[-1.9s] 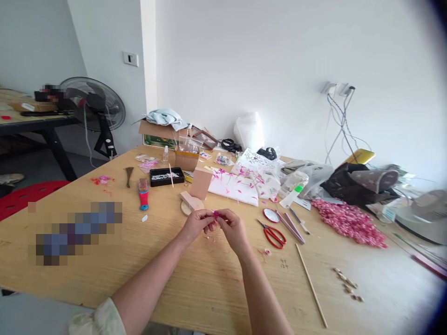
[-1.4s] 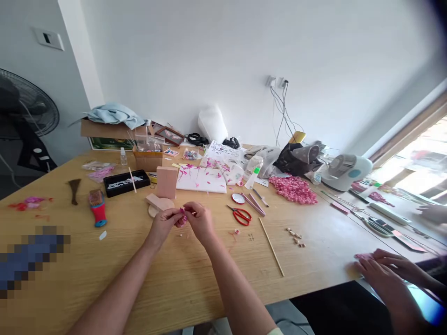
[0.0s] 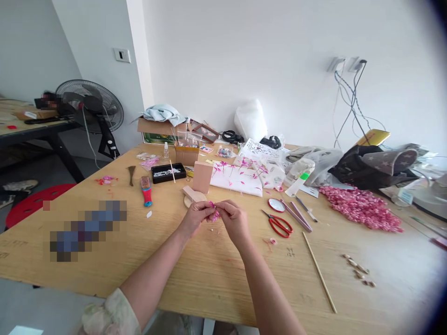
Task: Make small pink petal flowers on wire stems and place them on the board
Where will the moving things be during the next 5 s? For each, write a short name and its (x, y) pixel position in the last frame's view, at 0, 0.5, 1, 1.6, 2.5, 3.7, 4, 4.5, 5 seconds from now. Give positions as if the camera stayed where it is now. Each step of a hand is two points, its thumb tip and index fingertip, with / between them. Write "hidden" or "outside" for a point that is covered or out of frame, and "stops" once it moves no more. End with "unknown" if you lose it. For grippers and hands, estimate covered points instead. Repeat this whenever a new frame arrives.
small pink flower on wire stem: (212, 206) (210, 202) (206, 199) (209, 204) (225, 216) stops
left hand: (217, 209)/(216, 214) (214, 208)/(212, 209) (213, 207)/(210, 206) (216, 212)/(213, 211) (228, 223)/(228, 228) (227, 223)/(230, 228) (226, 223)/(228, 228) stops
right hand: (219, 208)/(212, 208) (258, 212)/(254, 212) (256, 269)/(248, 269) (251, 249)/(247, 254) (234, 225)/(228, 216) (229, 220)/(226, 222) (230, 220)/(228, 222) (271, 268)/(258, 266) (256, 251)/(253, 257)

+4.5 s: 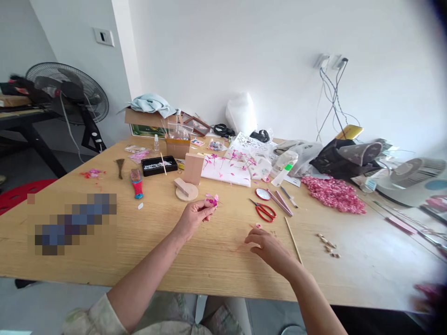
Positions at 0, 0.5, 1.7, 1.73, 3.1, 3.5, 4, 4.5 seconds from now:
small pink flower on wire stem: (213, 202) (214, 201) (224, 207) (224, 207) (225, 206) (217, 200) (222, 201) (229, 204)
left hand: (216, 208)/(216, 212) (216, 207)/(214, 214) (227, 212)/(224, 218) (227, 213)/(224, 219) (224, 209)/(222, 217) (216, 202)/(218, 207) (222, 204)/(222, 210) (228, 211)/(228, 218)
right hand: (255, 248)/(245, 247) (242, 234)/(240, 239) (235, 209)/(232, 215) (235, 209)/(232, 215) (229, 210)/(231, 215) (222, 215)/(224, 222) (228, 214)/(231, 202) (231, 205)/(230, 209)

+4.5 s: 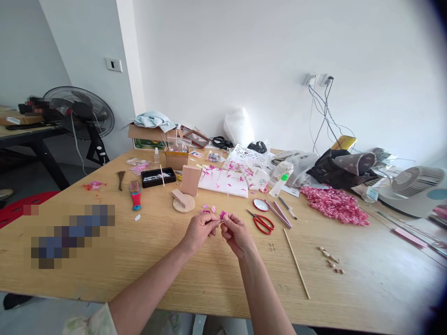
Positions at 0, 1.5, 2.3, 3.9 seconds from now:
small pink flower on wire stem: (223, 215) (220, 215) (219, 214) (228, 228)
right hand: (224, 216)/(224, 220) (220, 221)/(217, 226) (221, 220)/(216, 220) (226, 212)/(229, 220)

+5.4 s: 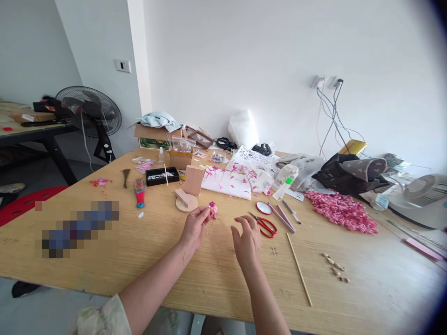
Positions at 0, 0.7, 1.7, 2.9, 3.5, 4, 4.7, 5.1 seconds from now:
small pink flower on wire stem: (212, 208) (213, 211) (214, 210) (207, 210) (202, 206) (197, 203) (190, 200) (187, 199)
small pink thread bundle: hidden (244, 247) (244, 247) (244, 247) (258, 244) (266, 246) (268, 243) (269, 242)
left hand: (211, 210)/(212, 212) (213, 212)/(212, 215) (213, 213)/(214, 217) (206, 215)/(207, 216) (201, 212)/(201, 212) (197, 209)/(197, 207) (190, 206)/(189, 204) (188, 205)/(187, 203)
right hand: (230, 227)/(229, 225) (208, 220)/(207, 227) (221, 237)/(219, 225) (259, 247)/(250, 235) (259, 253)/(252, 240) (263, 250)/(260, 240) (269, 247)/(260, 244) (267, 245)/(264, 242)

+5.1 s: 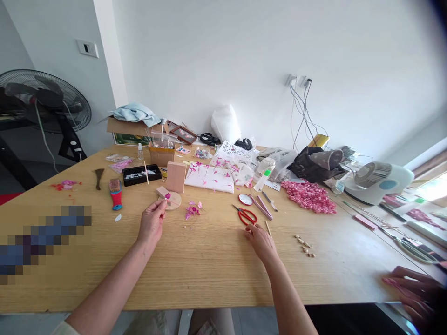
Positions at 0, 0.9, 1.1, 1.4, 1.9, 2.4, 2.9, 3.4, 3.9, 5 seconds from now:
small pink flower on wire stem: (168, 196) (163, 195) (161, 194) (163, 194) (177, 202) (178, 203) (178, 203) (178, 204) (180, 203) (192, 209)
magenta petal: hidden hidden hidden hidden hidden (193, 206) (192, 207) (203, 207) stops
pale pink petal on wire: hidden hidden hidden hidden (200, 205) (201, 203) (208, 197) (215, 193) (202, 196) (194, 213)
left hand: (169, 202)/(168, 201) (164, 201)/(163, 199) (162, 201)/(161, 199) (163, 201)/(163, 200) (175, 208)/(176, 211) (176, 209)/(177, 213) (176, 208)/(178, 212) (176, 209)/(178, 211) (179, 208)/(181, 210) (191, 212)/(196, 215)
right hand: (248, 233)/(245, 231) (246, 231)/(247, 229) (250, 235)/(246, 235) (242, 221)/(238, 221) (204, 207)/(202, 204) (204, 207)/(201, 204) (208, 199)/(208, 201) (212, 191)/(213, 193) (201, 196)/(205, 193) (196, 213)/(195, 217)

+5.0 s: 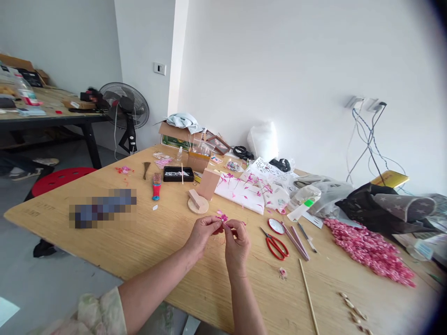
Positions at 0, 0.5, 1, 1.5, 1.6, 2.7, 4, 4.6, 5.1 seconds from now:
pale pink petal on wire: (225, 223) (224, 224) (223, 224) hidden hidden (214, 220) (216, 217) (214, 218) (217, 222)
right hand: (226, 224)/(225, 228) (226, 225)/(225, 228) (226, 226)/(225, 229) (225, 227)/(224, 229) (226, 228)/(224, 230) (224, 228)/(227, 225) (217, 225)/(216, 228) (220, 231)/(219, 230) (216, 225)/(217, 216)

